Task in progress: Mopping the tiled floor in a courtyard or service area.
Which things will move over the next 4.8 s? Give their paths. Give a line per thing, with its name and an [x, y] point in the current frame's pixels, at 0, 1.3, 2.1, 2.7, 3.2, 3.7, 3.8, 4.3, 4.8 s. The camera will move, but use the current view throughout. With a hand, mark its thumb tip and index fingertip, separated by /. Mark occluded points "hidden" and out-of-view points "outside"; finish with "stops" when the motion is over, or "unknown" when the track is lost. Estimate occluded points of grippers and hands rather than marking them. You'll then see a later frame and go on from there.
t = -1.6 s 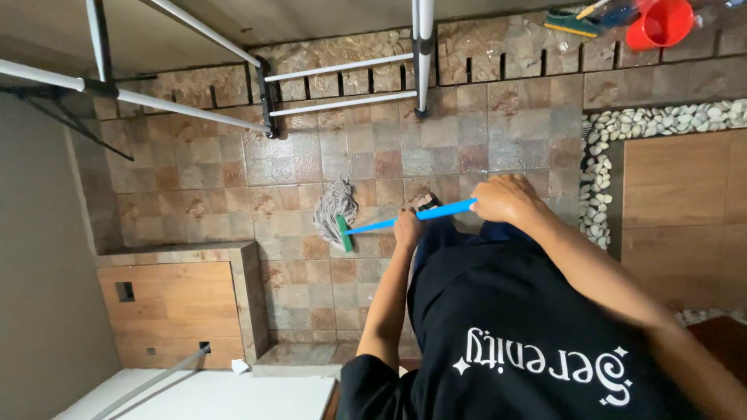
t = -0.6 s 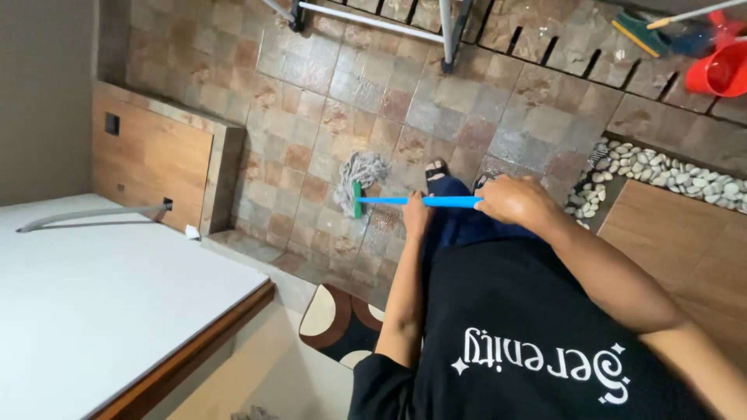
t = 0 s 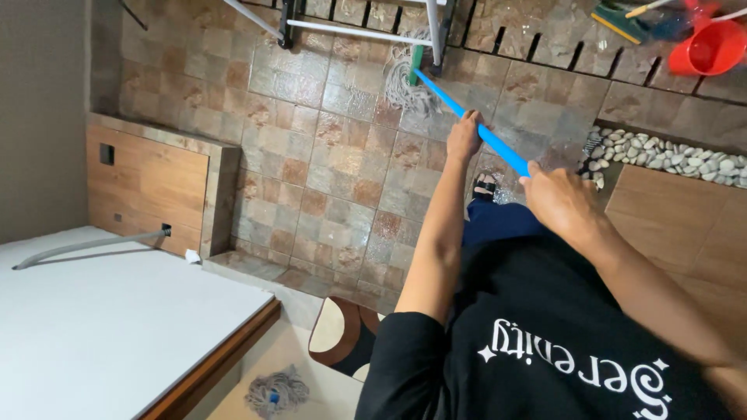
string mop with blue handle and green head: [448, 100] [434, 141] [364, 252] [400, 167] [363, 278] [407, 172] [398, 183] [345, 307] [402, 204]
left hand: [487, 126]/[480, 121] [474, 165]/[475, 157] [405, 234]/[400, 232] [451, 165]/[442, 163] [402, 253]/[395, 255] [465, 164]/[455, 157] [461, 172]/[450, 166] [385, 276]/[381, 278] [461, 185]/[456, 188]
right hand: [525, 181]/[533, 172] [520, 227]/[524, 219] [432, 247]/[430, 237] [489, 214]/[486, 194] [429, 268]/[424, 257] [485, 235]/[492, 213] [482, 238]/[489, 217] [402, 293]/[392, 286] [486, 246]/[487, 223]

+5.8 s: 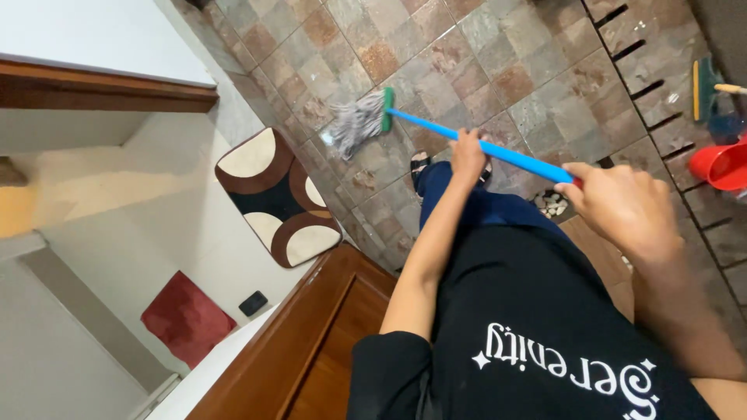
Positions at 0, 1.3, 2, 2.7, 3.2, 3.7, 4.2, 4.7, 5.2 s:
string mop with blue handle and green head: [439, 129] [388, 131] [276, 159] [366, 111] [298, 139] [467, 81] [301, 125] [353, 84] [399, 65]
left hand: [484, 139]/[477, 137] [440, 157]/[434, 153] [331, 170]/[325, 164] [416, 152]/[408, 144] [345, 155]/[341, 152] [474, 133]/[476, 126] [341, 143]/[337, 134] [397, 116]/[397, 103] [433, 120]/[426, 106]
right hand: [557, 189]/[568, 173] [422, 220]/[442, 221] [343, 212]/[348, 193] [409, 216]/[420, 205] [360, 204]/[368, 193] [461, 221]/[472, 214] [362, 182]/[368, 178] [422, 173]/[431, 163] [443, 195]/[451, 183]

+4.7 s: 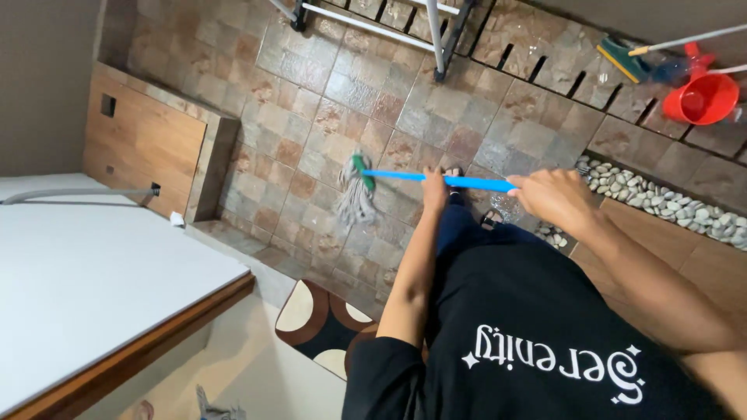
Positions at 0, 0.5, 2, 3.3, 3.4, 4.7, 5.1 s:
string mop with blue handle and green head: [409, 176] [437, 142] [456, 211] [433, 232] [455, 193] [453, 197] [581, 91]
left hand: [449, 177]/[442, 169] [482, 160]/[469, 155] [486, 199]/[475, 202] [461, 221]/[455, 223] [492, 191]/[487, 190] [491, 193]/[488, 192] [613, 123]/[616, 115]
right hand: [510, 196]/[511, 185] [542, 199]/[539, 188] [564, 205]/[565, 206] [531, 240]/[532, 230] [574, 223]/[580, 213] [576, 214]/[583, 204] [734, 180]/[728, 152]

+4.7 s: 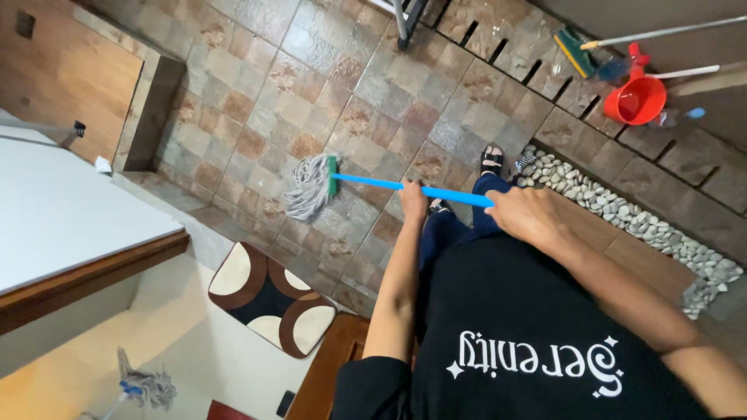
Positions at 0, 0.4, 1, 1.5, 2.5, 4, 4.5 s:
string mop with blue handle and green head: [385, 184] [506, 92] [412, 176] [535, 43] [473, 157] [535, 133] [419, 200]
left hand: [426, 185]/[423, 184] [537, 128]/[540, 122] [457, 170]/[449, 171] [560, 88]/[564, 75] [518, 181]/[518, 176] [557, 169]/[563, 157] [458, 212]/[455, 205]
right hand: [487, 210]/[495, 201] [610, 188]/[611, 162] [532, 196]/[520, 181] [629, 154]/[637, 144] [631, 249]/[624, 229] [631, 257]/[639, 250] [527, 268]/[528, 257]

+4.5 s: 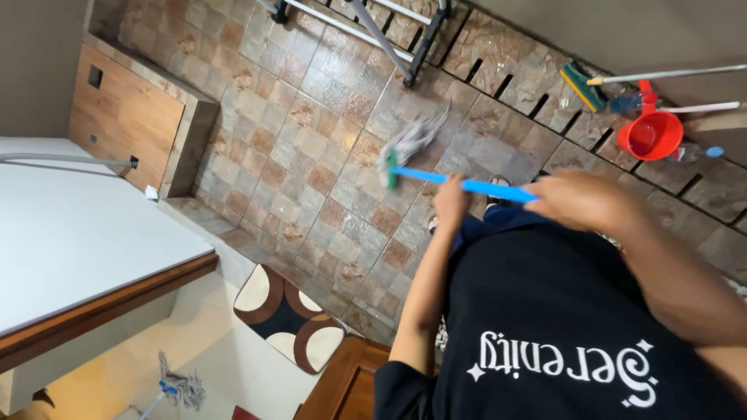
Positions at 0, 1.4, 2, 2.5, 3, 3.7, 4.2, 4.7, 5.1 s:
string mop with blue handle and green head: [430, 177] [367, 224] [466, 138] [431, 199] [413, 222] [460, 156] [399, 219] [494, 59] [459, 108]
left hand: [470, 184]/[467, 179] [407, 210]/[400, 214] [534, 137]/[522, 132] [487, 198]/[478, 192] [465, 206]/[458, 209] [518, 171]/[506, 169] [436, 209]/[433, 210] [537, 89]/[536, 83] [513, 114]/[499, 113]
right hand: [529, 211]/[531, 204] [445, 221]/[442, 215] [592, 155]/[593, 142] [542, 201]/[538, 191] [499, 214]/[497, 201] [560, 221]/[567, 212] [475, 211]/[476, 204] [569, 143]/[584, 135] [580, 132]/[575, 120]

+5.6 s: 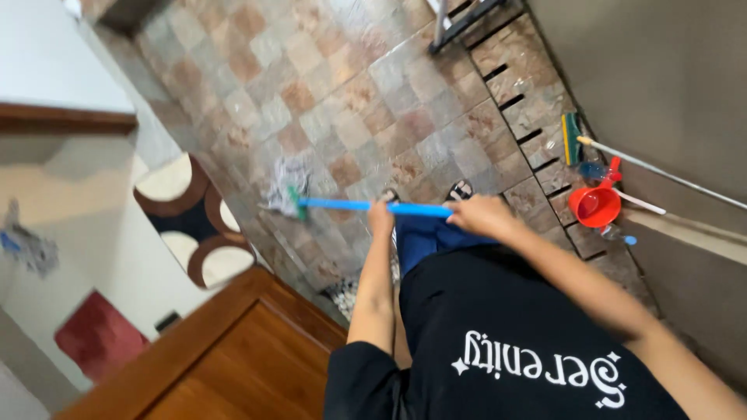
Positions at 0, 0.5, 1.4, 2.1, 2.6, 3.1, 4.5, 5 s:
string mop with blue handle and green head: [353, 205] [456, 145] [298, 200] [322, 127] [337, 121] [401, 85] [342, 221] [279, 268]
left hand: [399, 200]/[389, 202] [521, 154]/[519, 149] [351, 173]/[342, 174] [378, 101]/[375, 99] [386, 88]/[376, 92] [461, 43]/[456, 39] [384, 188]/[384, 187] [318, 244]/[318, 242]
right hand: [451, 221]/[449, 210] [632, 186]/[633, 168] [371, 177]/[372, 166] [417, 60]/[424, 55] [422, 51]/[424, 48] outside [431, 158]/[428, 142] [326, 254]/[326, 242]

